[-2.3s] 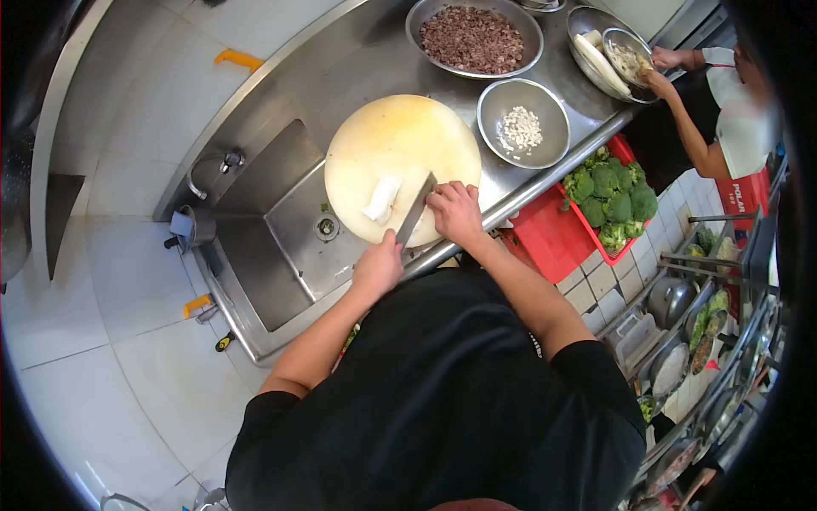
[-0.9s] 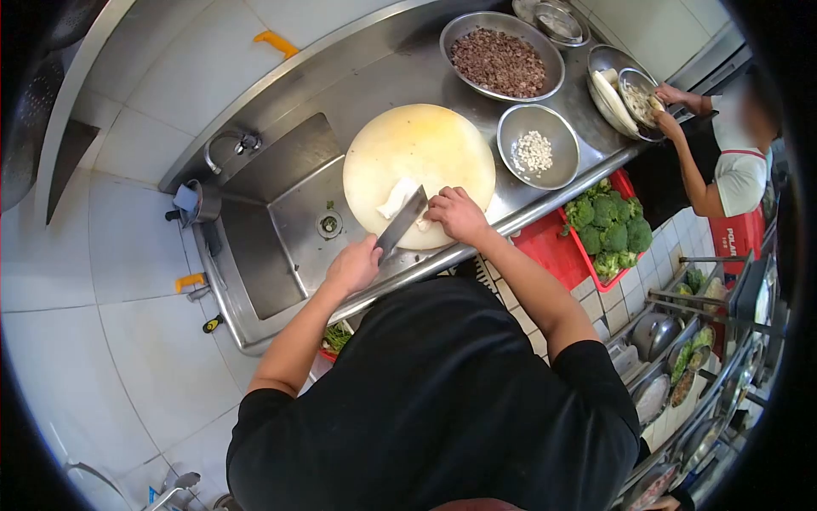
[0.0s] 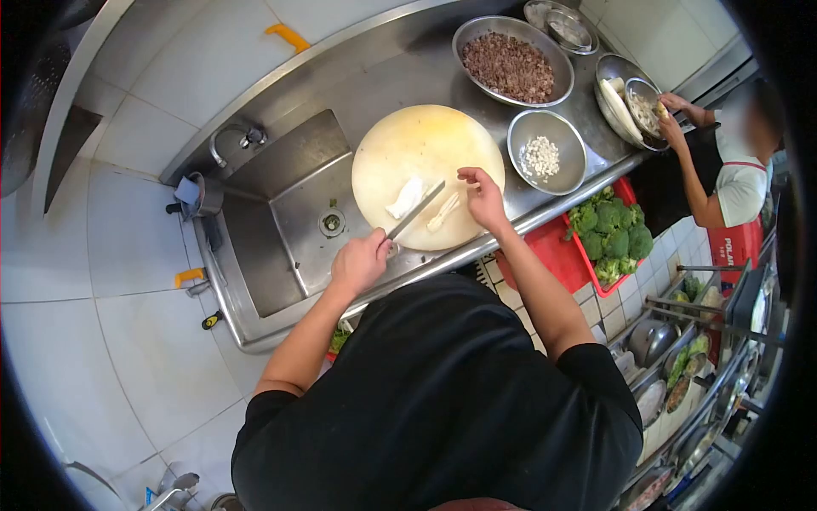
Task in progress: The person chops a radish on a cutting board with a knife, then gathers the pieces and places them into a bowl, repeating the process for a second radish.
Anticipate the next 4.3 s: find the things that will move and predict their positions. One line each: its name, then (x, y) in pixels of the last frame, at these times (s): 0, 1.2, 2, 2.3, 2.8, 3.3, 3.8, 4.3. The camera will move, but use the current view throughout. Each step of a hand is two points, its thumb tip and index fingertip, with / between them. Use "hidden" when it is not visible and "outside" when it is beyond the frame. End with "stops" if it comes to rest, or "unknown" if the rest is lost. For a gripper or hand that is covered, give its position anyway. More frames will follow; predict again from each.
steel cleaver with wooden handle: (412, 213) (393, 215) (410, 219) (412, 217) (422, 223) (433, 230) (442, 226) (434, 226)
white radish slice: (443, 212) (423, 211) (435, 219) (432, 216) (435, 217) (447, 220) (455, 221) (443, 217)
left hand: (388, 244)/(379, 242) (378, 250)/(370, 245) (392, 251)/(386, 246) (392, 254)/(386, 248) (405, 261)/(397, 256) (417, 266)/(408, 263) (427, 263)/(416, 257) (417, 259)/(407, 256)
right hand: (467, 192)/(460, 175) (417, 212)/(417, 213) (438, 226)/(438, 217) (436, 224)/(435, 214) (441, 226)/(441, 217) (461, 229)/(453, 219) (469, 229)/(458, 219) (453, 227)/(450, 221)

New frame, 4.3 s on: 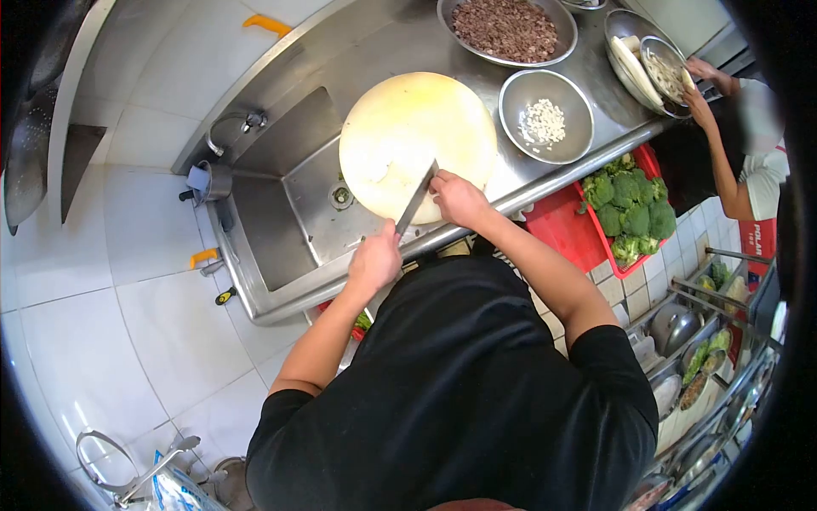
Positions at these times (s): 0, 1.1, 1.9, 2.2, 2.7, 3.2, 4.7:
steel cleaver with wooden handle: (416, 201) (403, 190) (365, 194) (404, 196) (497, 117) (370, 71) (374, 183)
white radish slice: (430, 190) hidden (413, 179) (412, 182) (517, 111) hidden hidden
white radish slice: (382, 167) (382, 167) (382, 167) (382, 167) (382, 167) hidden (410, 189)
left hand: (397, 236)/(389, 232) (372, 227)/(385, 203) (348, 219)/(351, 220) (397, 221)/(401, 225) (483, 157)/(480, 159) (359, 114)/(369, 115) (356, 217)/(354, 209)
right hand: (439, 200)/(437, 194) (456, 169)/(468, 150) (404, 189)/(417, 161) (401, 174)/(425, 150) (521, 92)/(529, 91) (503, 100)/(503, 93) (421, 183)/(413, 174)

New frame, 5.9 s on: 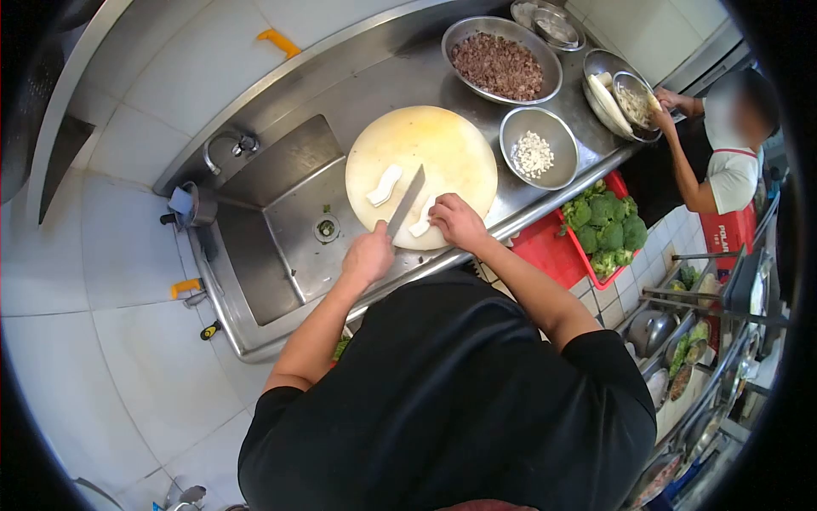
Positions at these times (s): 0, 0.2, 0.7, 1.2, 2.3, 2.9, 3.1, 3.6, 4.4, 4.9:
steel cleaver with wooden handle: (405, 204) (418, 210) (425, 202) (417, 218) (407, 228) (373, 235) (381, 224) (402, 216) (415, 216) (424, 217)
white radish slice: (423, 220) (421, 222) (422, 221) (425, 224) (425, 197) (423, 218) (421, 216) (426, 215) (428, 216) (437, 219)
left hand: (389, 240)/(380, 233) (399, 247)/(391, 243) (404, 232)/(397, 225) (399, 248)/(391, 242) (389, 262)/(392, 237) (350, 268)/(349, 258) (365, 261)/(362, 256) (386, 250)/(378, 242) (400, 256)/(393, 251) (408, 258)/(400, 252)
right hand: (434, 222)/(433, 215) (430, 221)/(430, 213) (433, 217)/(433, 213) (436, 216)/(435, 215) (427, 206)/(420, 190) (436, 227)/(427, 208) (426, 226)/(430, 213) (425, 223)/(428, 207) (433, 219)/(430, 212) (441, 226)/(440, 215)

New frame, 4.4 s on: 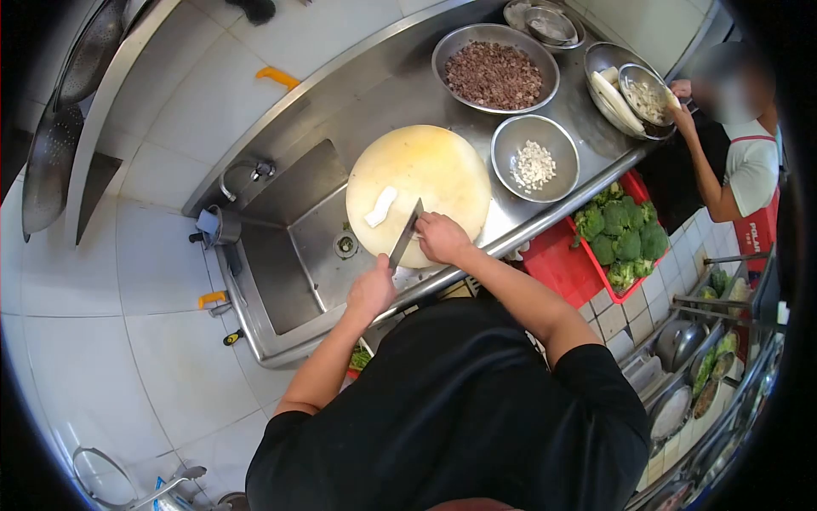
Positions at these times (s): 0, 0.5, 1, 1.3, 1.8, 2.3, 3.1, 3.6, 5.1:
steel cleaver with wooden handle: (405, 236) (412, 238) (421, 242) (426, 241) (417, 235) (420, 244) (401, 245) (371, 252) (326, 214)
white radish slice: (420, 235) (428, 238) (434, 240) (434, 240) (424, 231) (415, 227) (410, 221) (411, 227) hidden
left hand: (390, 275)/(384, 270) (397, 276)/(390, 271) (404, 279)/(398, 272) (405, 276)/(399, 269) (396, 269)/(389, 265) (398, 277)/(392, 272) (377, 271)/(392, 255) (357, 278)/(359, 278) (330, 239)/(334, 239)
right hand: (424, 238)/(422, 231) (431, 245)/(430, 235) (443, 249)/(439, 238) (446, 249)/(444, 241) (446, 245)/(440, 235) (448, 246)/(444, 239) (418, 228)/(433, 194) (408, 239)/(421, 209) (389, 212)/(374, 204)

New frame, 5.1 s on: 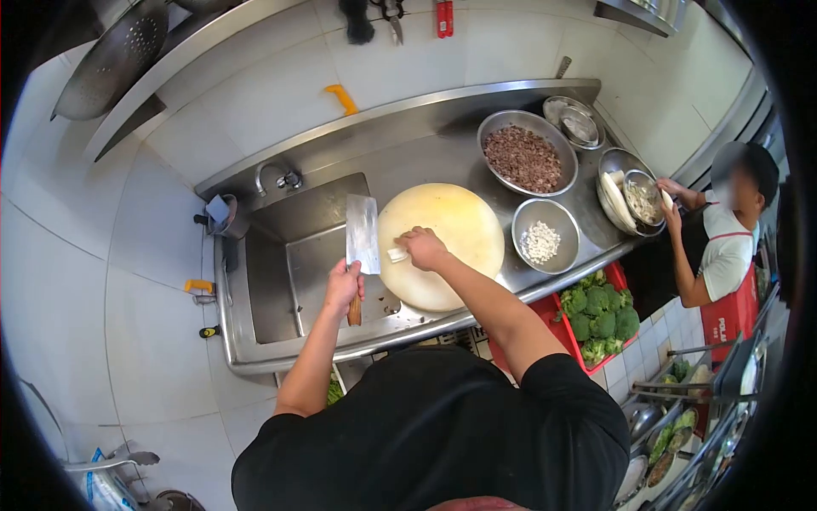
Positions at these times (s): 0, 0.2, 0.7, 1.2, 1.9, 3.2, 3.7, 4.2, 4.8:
steel cleaver with wooden handle: (363, 238) (354, 251) (418, 280) (427, 284) (434, 286) (445, 278) (438, 276) (436, 282) (431, 284)
white radish slice: (400, 253) (411, 259) (438, 287) (442, 290) (441, 288) (452, 285) stops
left hand: (359, 261)/(362, 263) (350, 277)/(353, 279) (398, 302)/(393, 298) (400, 308)/(396, 303) (415, 318)/(408, 313) (431, 308)/(423, 305) (416, 302)/(409, 298) (411, 305)/(405, 300) (406, 305)/(400, 299)
right hand: (414, 253)/(401, 242) (421, 260)/(414, 253) (447, 294)/(443, 275) (449, 292)/(449, 281) (449, 290)/(447, 282) (457, 291)/(455, 283) (451, 287)/(450, 280) (458, 283)/(454, 279) (461, 283)/(457, 281)

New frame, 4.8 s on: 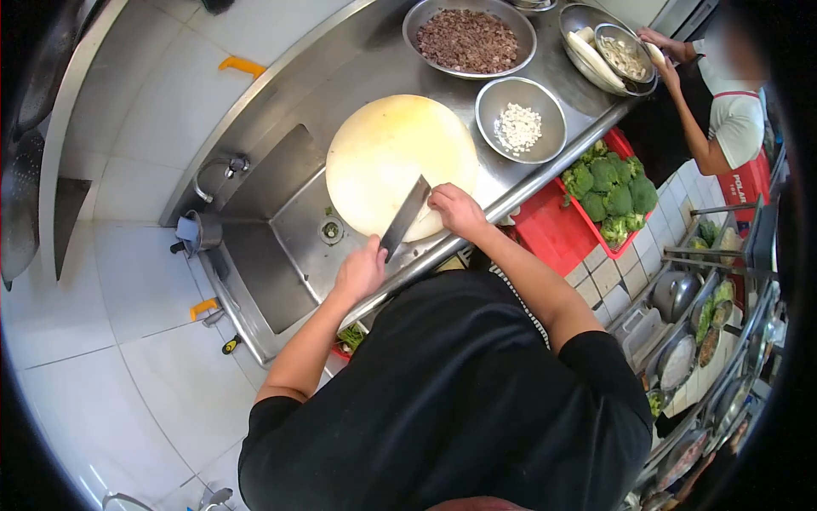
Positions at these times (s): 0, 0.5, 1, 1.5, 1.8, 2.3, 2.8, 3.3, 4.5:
steel cleaver with wooden handle: (403, 218) (413, 215) (373, 195) (366, 215) (354, 203) (339, 214) (350, 203) (384, 217) (384, 215)
white radish slice: (423, 211) (427, 211) (415, 206) (399, 213) (401, 201) (393, 199) (408, 203) stops
left hand: (384, 253)/(376, 247) (394, 250)/(385, 246) (361, 231)/(351, 230) (354, 248)/(348, 239) (335, 243)/(329, 229) (331, 252)/(329, 247) (343, 244)/(338, 238) (376, 254)/(372, 246) (379, 255)/(372, 252)
right hand: (437, 205)/(433, 204) (437, 206)/(432, 204) (432, 208)/(421, 190) (415, 226)/(387, 218) (398, 201)/(391, 183) (392, 217)/(400, 177) (412, 195)/(427, 158) (410, 227)/(402, 185) (409, 211)/(407, 203)

